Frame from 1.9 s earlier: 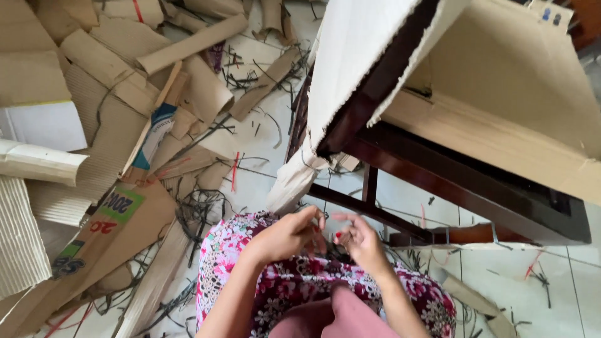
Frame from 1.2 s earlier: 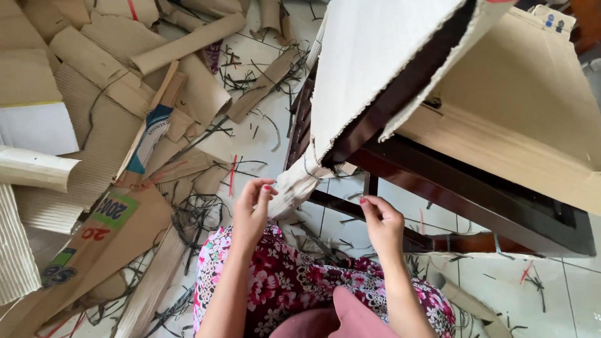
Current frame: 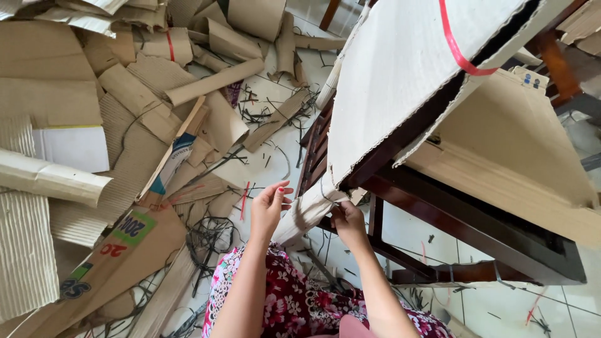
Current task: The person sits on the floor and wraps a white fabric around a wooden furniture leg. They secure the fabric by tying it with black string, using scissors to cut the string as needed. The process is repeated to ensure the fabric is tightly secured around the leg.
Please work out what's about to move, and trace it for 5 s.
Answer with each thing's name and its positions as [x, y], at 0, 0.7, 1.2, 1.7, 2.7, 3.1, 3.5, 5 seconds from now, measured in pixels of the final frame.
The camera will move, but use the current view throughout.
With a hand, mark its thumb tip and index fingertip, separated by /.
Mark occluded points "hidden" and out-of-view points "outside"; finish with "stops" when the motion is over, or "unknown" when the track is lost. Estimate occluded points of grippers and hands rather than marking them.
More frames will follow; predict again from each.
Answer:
short black string: [300, 212] [298, 212] [295, 216] [313, 232] [314, 226] [312, 226] [309, 225] [301, 227]
left hand: [279, 189]/[287, 181] [294, 194]/[297, 186] [285, 205]/[289, 198] [296, 243]/[304, 240] [312, 231]/[312, 224] [308, 229]/[305, 220] [306, 232]/[303, 215] [299, 236]/[302, 236]
right hand: [333, 210]/[328, 216] [338, 212]/[336, 217] [329, 211]/[325, 213] [334, 242]/[331, 240] [319, 225]/[318, 226] [316, 237]/[316, 237] [312, 225]/[320, 225] [308, 237]/[303, 235]

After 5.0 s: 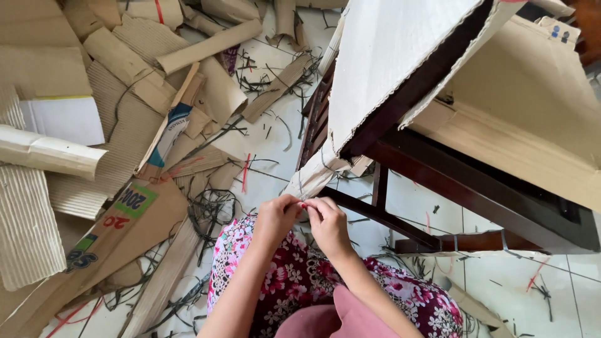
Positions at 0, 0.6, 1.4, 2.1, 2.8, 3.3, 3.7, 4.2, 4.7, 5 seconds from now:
short black string: [301, 195] [302, 190] [301, 183] [307, 190] stops
left hand: [300, 204]/[303, 205] [298, 189]/[301, 199] [309, 189]/[299, 180] [303, 185]/[307, 187] [300, 185]/[304, 190] stops
right hand: [309, 206]/[304, 203] [306, 207]/[305, 213] [323, 196]/[316, 199] [316, 205]/[312, 202] [309, 198]/[308, 201] [305, 193]/[310, 195] [311, 197]/[311, 193] [312, 198]/[315, 194] [311, 206]/[311, 204] [304, 199]/[303, 198]

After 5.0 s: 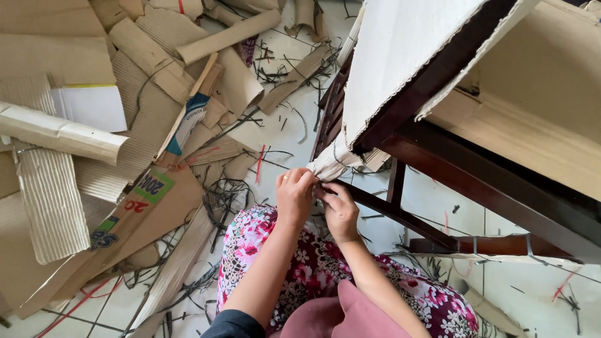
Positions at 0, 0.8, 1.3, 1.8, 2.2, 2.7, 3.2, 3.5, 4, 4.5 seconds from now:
black-handled scissors: [340, 232] [340, 232] [340, 232] [340, 232] [340, 232] [340, 232] [340, 232] [340, 232] [364, 249] [364, 252]
left hand: [314, 178]/[315, 183] [315, 180]/[314, 184] [315, 183]/[313, 185] [312, 185]/[314, 186] [316, 195]/[305, 179] [299, 178]/[284, 177] [351, 273]/[333, 250] [348, 309]/[340, 307] [352, 232]/[352, 226] [335, 191]/[326, 191]
right hand: [317, 191]/[316, 190] [321, 185]/[324, 185] [323, 186]/[320, 186] [323, 187]/[321, 184] [320, 190]/[318, 191] [333, 185]/[342, 184] [361, 221]/[358, 221] [365, 243]/[364, 243] [370, 269]/[371, 257] [362, 280]/[367, 271]

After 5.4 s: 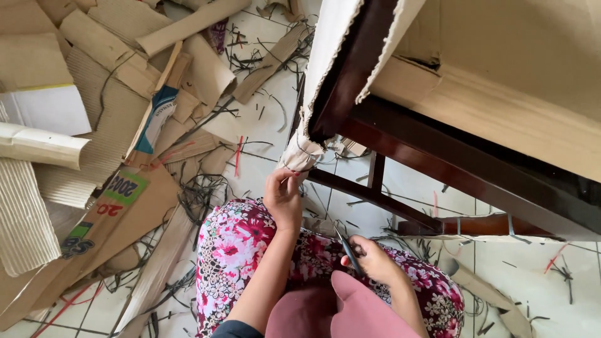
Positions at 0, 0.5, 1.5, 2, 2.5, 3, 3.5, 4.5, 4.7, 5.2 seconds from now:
black-handled scissors: [347, 247] [349, 251] [309, 212] [322, 230] [308, 235] [231, 231] [222, 208] [272, 238] [285, 226] [303, 223]
long black string: hidden hidden hidden hidden hidden [189, 189] [173, 169] [190, 211] [200, 195] [206, 147]
left hand: [293, 175]/[294, 175] [310, 174]/[309, 173] [283, 182]/[279, 180] [277, 186]/[279, 179] [228, 224]/[235, 221] [173, 180]/[179, 176] [172, 167]/[181, 168] [145, 187]/[157, 190] [152, 156]/[167, 170] [184, 130]/[198, 128]
right hand: [340, 262]/[344, 258] [350, 261]/[346, 255] [320, 221]/[322, 230] [325, 245]/[329, 245] [321, 245]/[315, 244] [248, 239]/[245, 242] [234, 226]/[233, 225] [278, 245]/[291, 249] [292, 240]/[306, 240] [318, 243]/[314, 243]

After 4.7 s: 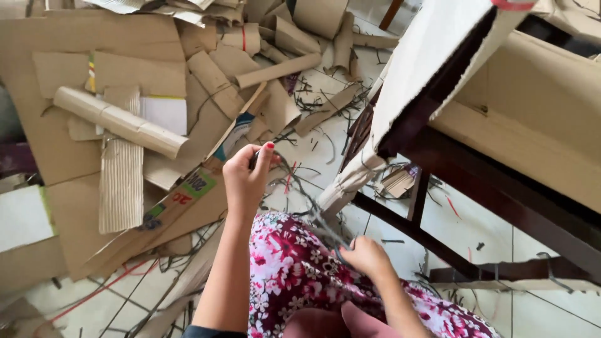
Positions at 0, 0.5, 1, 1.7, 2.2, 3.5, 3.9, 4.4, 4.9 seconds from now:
black-handled scissors: [333, 238] [350, 243] [333, 239] [340, 238] [329, 214] [328, 198] [330, 204] [343, 238] hidden
long black string: [294, 180] [297, 151] [305, 182] [317, 164] [294, 137] [312, 164] [315, 166] [306, 179] [357, 200]
left hand: [271, 144]/[275, 157] [286, 135]/[292, 137] [295, 159]/[294, 163] [287, 163]/[296, 168] [264, 145]/[275, 137] [308, 166]/[310, 164] [314, 168]/[314, 170] [308, 167]/[309, 171] [353, 200]/[354, 208]
right hand: [337, 254]/[348, 259] [359, 263]/[355, 262] [327, 240]/[340, 256] [356, 276]/[336, 266] [363, 233]/[325, 248] [340, 219]/[324, 234] [337, 226]/[321, 228] [355, 254]/[359, 261] [352, 205]/[362, 205]

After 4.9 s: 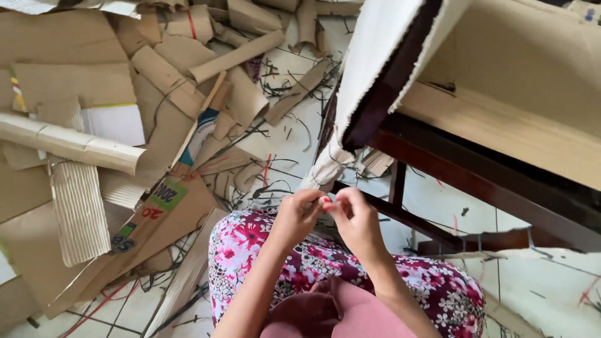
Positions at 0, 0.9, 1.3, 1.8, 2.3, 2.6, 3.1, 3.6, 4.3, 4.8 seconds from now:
long black string: [330, 198] [310, 199] [295, 203] [304, 198] [289, 207] [281, 213] [286, 208] [281, 200] [229, 185] [249, 182]
left hand: [325, 198]/[327, 207] [281, 183]/[278, 194] [256, 171]/[259, 179] [279, 183]/[265, 162] [280, 186]/[294, 182] [272, 182]/[284, 172] [269, 179]/[284, 177] [248, 175]/[254, 174] [201, 172]/[213, 155] [230, 172]/[243, 154]
right hand: [324, 204]/[335, 202] [345, 203]/[342, 221] [347, 193]/[353, 214] [351, 191]/[343, 207] [316, 199]/[323, 166] [280, 205]/[287, 190] [299, 194]/[296, 200] [300, 233]/[311, 214] [268, 184]/[267, 184] [277, 180]/[291, 187]

